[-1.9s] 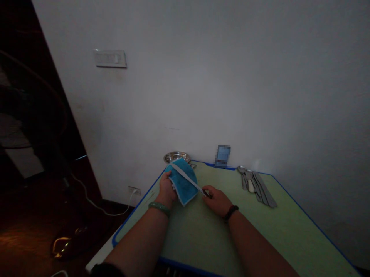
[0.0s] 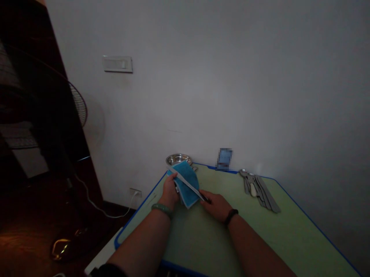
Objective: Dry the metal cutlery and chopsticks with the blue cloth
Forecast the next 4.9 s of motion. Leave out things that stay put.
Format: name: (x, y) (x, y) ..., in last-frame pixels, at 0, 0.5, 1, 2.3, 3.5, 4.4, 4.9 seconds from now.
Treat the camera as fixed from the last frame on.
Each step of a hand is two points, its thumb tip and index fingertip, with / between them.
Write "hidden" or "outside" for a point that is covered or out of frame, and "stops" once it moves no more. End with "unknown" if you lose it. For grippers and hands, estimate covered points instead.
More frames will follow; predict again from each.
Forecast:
left hand: (179, 174)/(184, 174) (178, 178)/(184, 175) (171, 173)/(179, 168) (174, 174)/(183, 171) (174, 170)/(187, 169) (183, 179)/(191, 175) (177, 176)/(183, 172)

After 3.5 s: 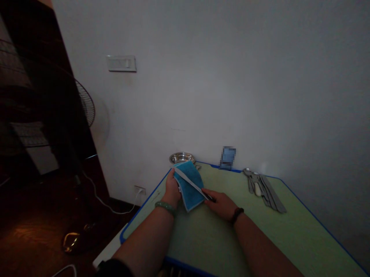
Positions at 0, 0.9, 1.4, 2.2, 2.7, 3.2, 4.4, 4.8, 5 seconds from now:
left hand: (177, 168)/(190, 167) (186, 177)/(194, 173) (180, 174)/(187, 170) (176, 173)/(180, 168) (175, 172)/(179, 167) (177, 174)/(181, 169) (179, 177)/(181, 172) stops
right hand: (206, 203)/(202, 189) (206, 199)/(202, 186) (206, 201)/(201, 189) (209, 192)/(204, 188) (210, 191)/(205, 188) (209, 191)/(204, 187) (209, 199)/(204, 188) stops

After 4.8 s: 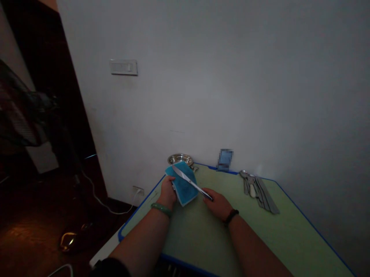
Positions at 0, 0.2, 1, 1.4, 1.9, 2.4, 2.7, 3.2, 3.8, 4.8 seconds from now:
left hand: (176, 177)/(179, 172) (176, 177)/(180, 173) (176, 175)/(182, 173) (177, 174)/(183, 174) (176, 173)/(184, 172) (174, 172)/(182, 169) (173, 171)/(182, 168) (175, 172)/(184, 170) (180, 173)/(190, 174) (173, 173)/(182, 169)
right hand: (206, 199)/(201, 189) (205, 199)/(200, 189) (204, 201)/(199, 190) (203, 201)/(198, 190) (203, 201)/(199, 189) (207, 204)/(199, 195) (206, 206)/(199, 197) (206, 205)/(199, 196) (203, 203)/(199, 193) (207, 204)/(199, 192)

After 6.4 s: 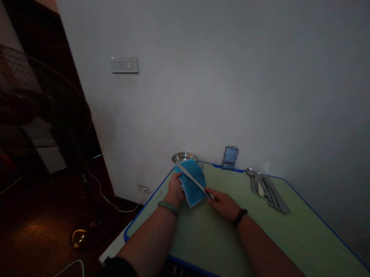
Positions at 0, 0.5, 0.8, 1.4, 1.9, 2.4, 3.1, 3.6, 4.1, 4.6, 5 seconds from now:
metal table knife: (195, 182) (196, 179) (197, 178) (199, 181) (198, 183) (199, 183) (204, 183) (204, 184) (205, 185) (219, 181) (244, 178)
right hand: (209, 201)/(205, 188) (210, 196)/(205, 188) (212, 193)/(207, 186) (210, 201)/(206, 186) (213, 200)/(207, 189) (216, 202)/(209, 192) (221, 195)/(218, 196) (219, 198)/(215, 192) (220, 197)/(220, 198) (228, 191)/(227, 192) (246, 185)/(246, 185)

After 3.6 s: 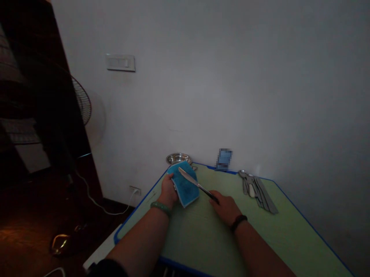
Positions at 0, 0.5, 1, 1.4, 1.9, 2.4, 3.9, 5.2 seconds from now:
metal table knife: (198, 185) (199, 186) (213, 182) (237, 180) (246, 174) (259, 183) (263, 191) (267, 195)
right hand: (212, 200)/(209, 193) (214, 198)/(213, 199) (221, 192)/(220, 193) (238, 186)/(238, 187) (251, 188)/(252, 188) (262, 195)/(263, 195) (265, 198)/(265, 198) (216, 198)/(213, 193)

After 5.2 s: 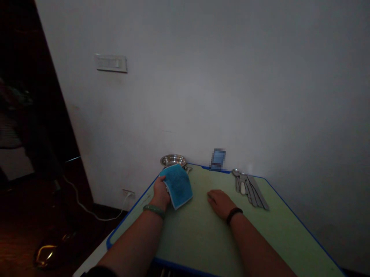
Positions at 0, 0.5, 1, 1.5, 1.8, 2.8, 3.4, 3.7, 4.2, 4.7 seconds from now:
small spoon with cream handle: (189, 172) (189, 172) (189, 172) (189, 172) (189, 172) (189, 172) (194, 178) (202, 182) (201, 185) (202, 186)
left hand: (167, 177)/(173, 173) (169, 176)/(175, 173) (168, 176)/(174, 173) (167, 176)/(175, 174) (168, 175)/(177, 173) (169, 176)/(177, 174) (169, 176)/(176, 175) (169, 176)/(177, 175) (171, 175)/(181, 174) (172, 176)/(182, 176)
right hand: (210, 198)/(207, 193) (199, 191)/(197, 190) (189, 188)/(187, 186) (187, 186)/(185, 185) (187, 185)/(185, 184) (192, 181)/(188, 180) (196, 184)/(192, 181) (198, 192)/(198, 187) (202, 193)/(201, 190) (205, 193)/(204, 195)

